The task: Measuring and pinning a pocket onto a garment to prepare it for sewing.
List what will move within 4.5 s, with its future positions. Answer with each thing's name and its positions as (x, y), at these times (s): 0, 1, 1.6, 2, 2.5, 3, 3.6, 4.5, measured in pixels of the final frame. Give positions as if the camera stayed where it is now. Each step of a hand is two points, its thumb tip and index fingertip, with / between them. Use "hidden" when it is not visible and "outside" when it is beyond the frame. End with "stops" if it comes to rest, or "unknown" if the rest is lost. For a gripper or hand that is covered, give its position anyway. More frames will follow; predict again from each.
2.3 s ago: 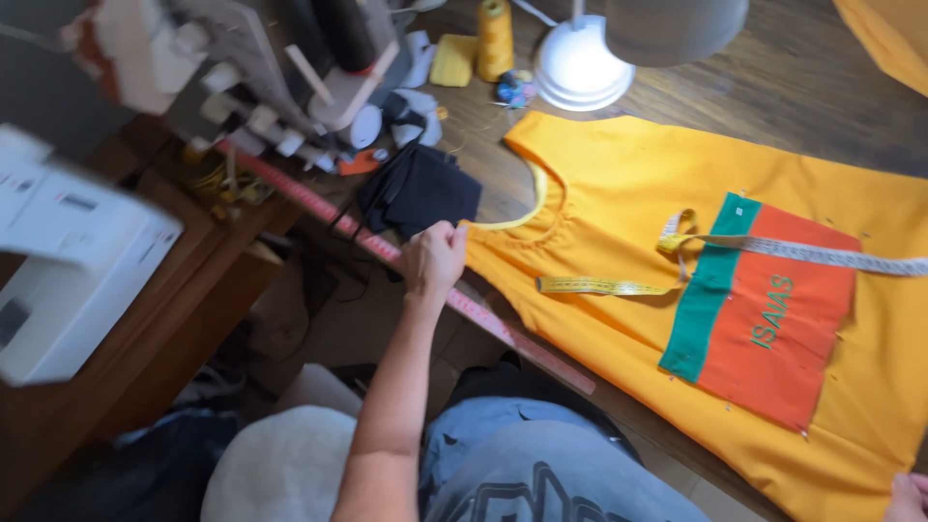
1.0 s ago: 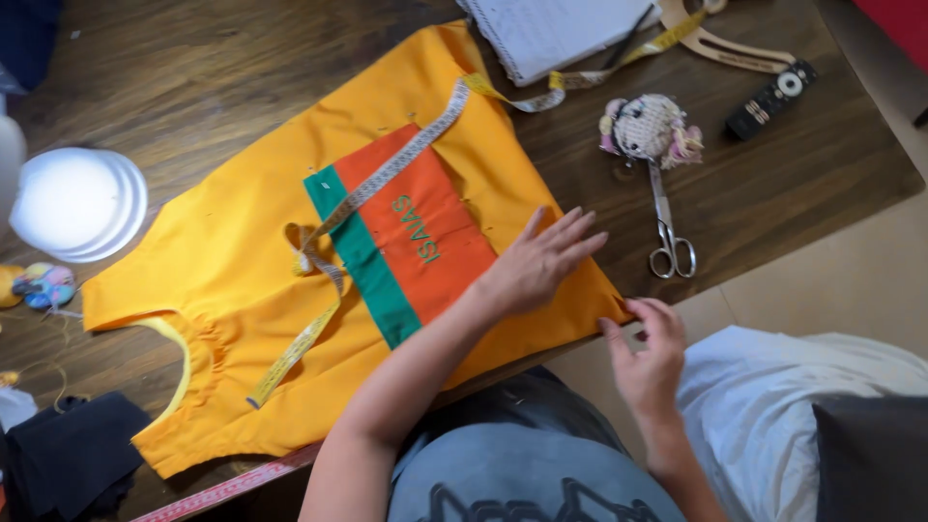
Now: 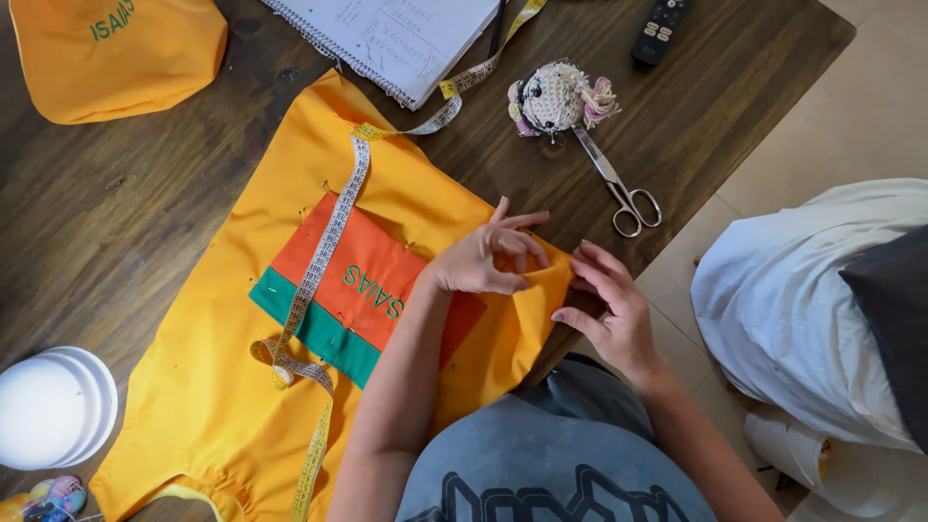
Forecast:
yellow smock with orange and green pocket: (326, 326) (315, 328) (327, 328) (328, 329) (333, 331) (327, 329) (323, 335) (343, 353)
left hand: (529, 289)/(516, 282) (511, 287)/(508, 281) (535, 252)/(546, 241) (518, 262)/(536, 264) (513, 276)/(546, 269) (520, 249)/(527, 245) (511, 238)/(508, 238) (528, 239)/(520, 225)
right hand: (551, 311)/(573, 261) (552, 321)/(553, 275) (581, 317)/(580, 310) (566, 315)/(572, 317) (555, 320)/(573, 305) (569, 307)/(580, 304) (546, 264)/(543, 255) (579, 291)/(566, 284)

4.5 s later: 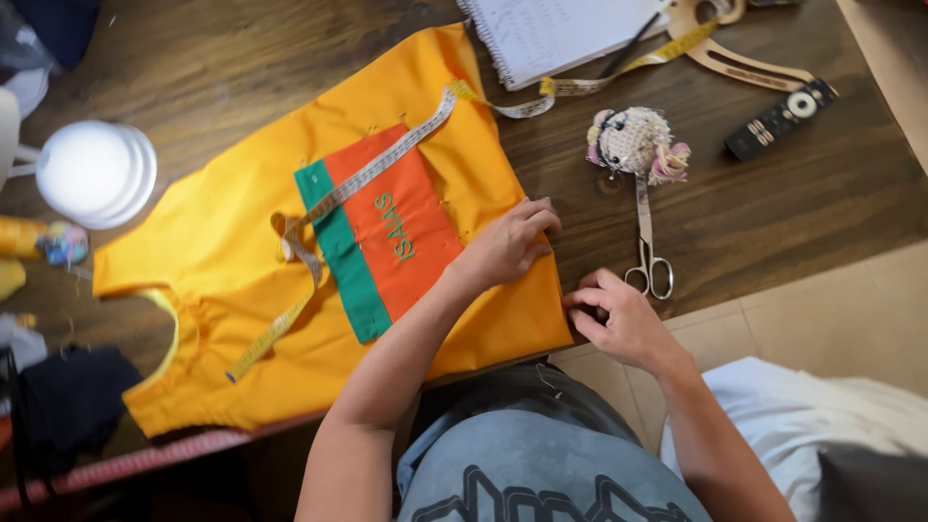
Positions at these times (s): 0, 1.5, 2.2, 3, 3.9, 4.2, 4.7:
yellow smock with orange and green pocket: (348, 254) (373, 257) (376, 272) (380, 273) (356, 250) (351, 241) (364, 212)
left hand: (553, 249)/(554, 233) (545, 332)/(549, 322) (527, 321)/(531, 316) (554, 330)/(562, 337) (522, 272)/(551, 256) (546, 257)/(556, 253) (553, 259)/(547, 250)
right hand: (571, 315)/(564, 304) (547, 261)/(540, 261) (543, 251)/(537, 253) (553, 279)/(544, 289) (572, 313)/(554, 295) (559, 334)/(555, 344) (533, 343)/(535, 328)

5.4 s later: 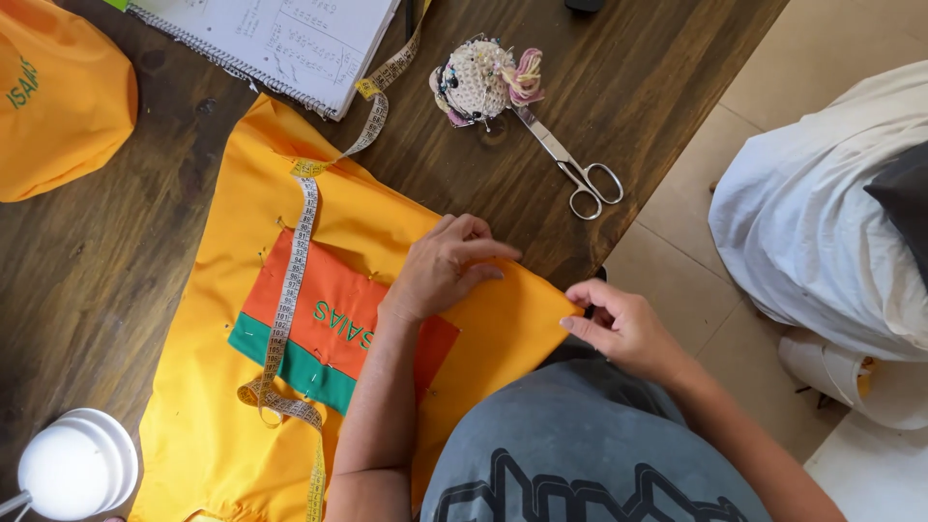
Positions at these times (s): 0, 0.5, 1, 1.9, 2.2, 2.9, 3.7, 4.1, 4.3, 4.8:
left hand: (508, 268)/(508, 257) (528, 277)/(517, 268) (511, 277)/(515, 247) (503, 280)/(501, 268) (497, 268)/(501, 255) (495, 263)/(491, 257) (492, 257)/(490, 252) (492, 261)/(492, 255) (496, 264)/(495, 258) (512, 263)/(498, 258)
right hand: (565, 322)/(564, 302) (561, 314)/(561, 291) (564, 302)/(577, 320) (564, 342)/(586, 342) (562, 323)/(568, 304) (565, 315)/(570, 295) (567, 316)/(566, 318) (563, 312)/(564, 314) (564, 307)/(565, 307) (568, 299)/(572, 302)

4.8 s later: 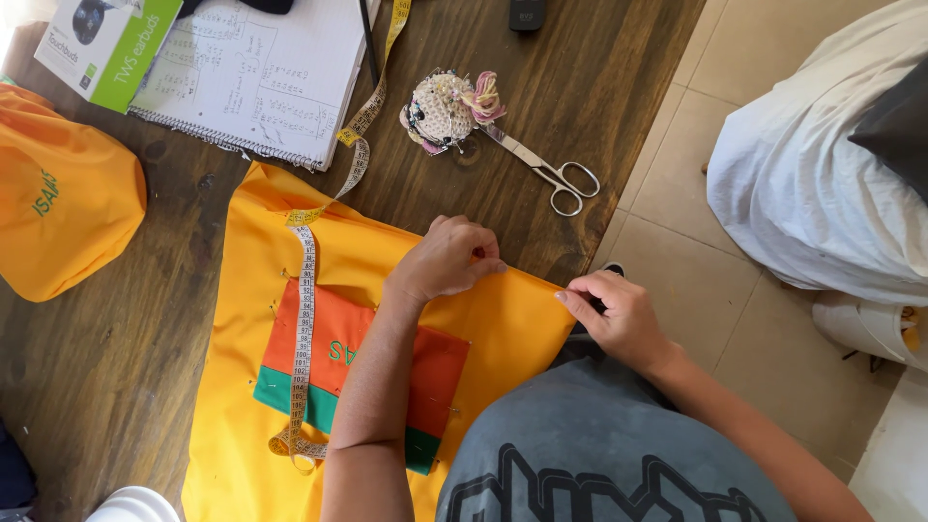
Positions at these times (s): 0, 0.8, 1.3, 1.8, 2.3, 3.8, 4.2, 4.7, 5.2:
yellow smock with orange and green pocket: (323, 391) (328, 389) (328, 396) (333, 408) (333, 415) (326, 414) (321, 413) stops
left hand: (503, 267)/(490, 265) (530, 287)/(517, 272) (533, 263)/(516, 259) (532, 295)/(519, 278) (530, 301)/(517, 286) (524, 288)/(511, 279) (482, 252)/(469, 252) (518, 268)/(511, 263) (515, 271)/(507, 269)
right hand: (563, 290)/(568, 294) (571, 288)/(573, 289) (576, 297)/(580, 285) (570, 320)/(583, 295) (570, 328)/(575, 302) (571, 312)/(578, 315) (541, 270)/(542, 267) (536, 270)/(541, 268) (479, 146)/(475, 142)

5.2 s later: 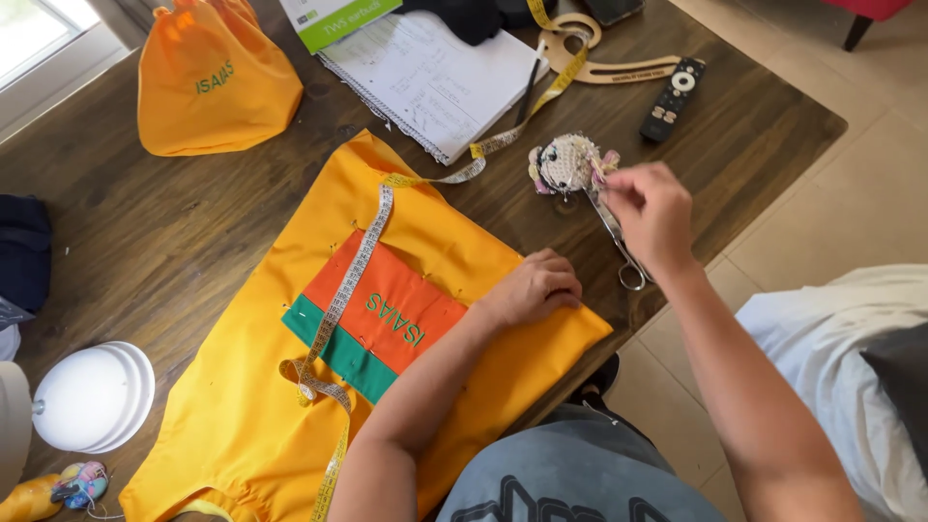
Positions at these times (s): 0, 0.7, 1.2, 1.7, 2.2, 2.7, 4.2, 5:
small sewing pin: hidden (592, 140) (598, 304) (598, 307) (592, 307) (599, 311) (601, 319) (601, 319)
right hand: (607, 190)/(607, 185) (592, 136)/(590, 139) (620, 308)/(614, 309) (604, 312)/(605, 319) (593, 314)/(598, 325) (597, 318)/(601, 325) (596, 329)/(606, 317) (599, 327)/(602, 323)

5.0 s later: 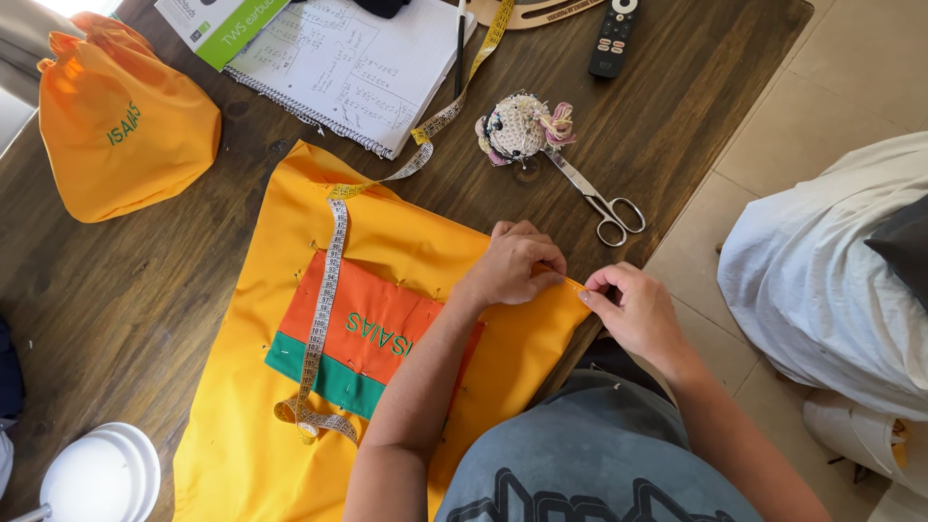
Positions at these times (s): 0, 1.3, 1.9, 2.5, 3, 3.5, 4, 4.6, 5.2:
small sewing pin: hidden hidden (601, 248) (591, 285) (593, 288) (591, 283) (586, 282) (579, 282) (578, 284)
right hand: (585, 296)/(587, 291) (529, 113)/(519, 107) (609, 253)/(605, 244) (606, 296)/(595, 285) (606, 297)/(597, 292) (604, 290)/(595, 285) (599, 292)/(591, 285) (593, 289)/(590, 284) (592, 287)/(591, 282)

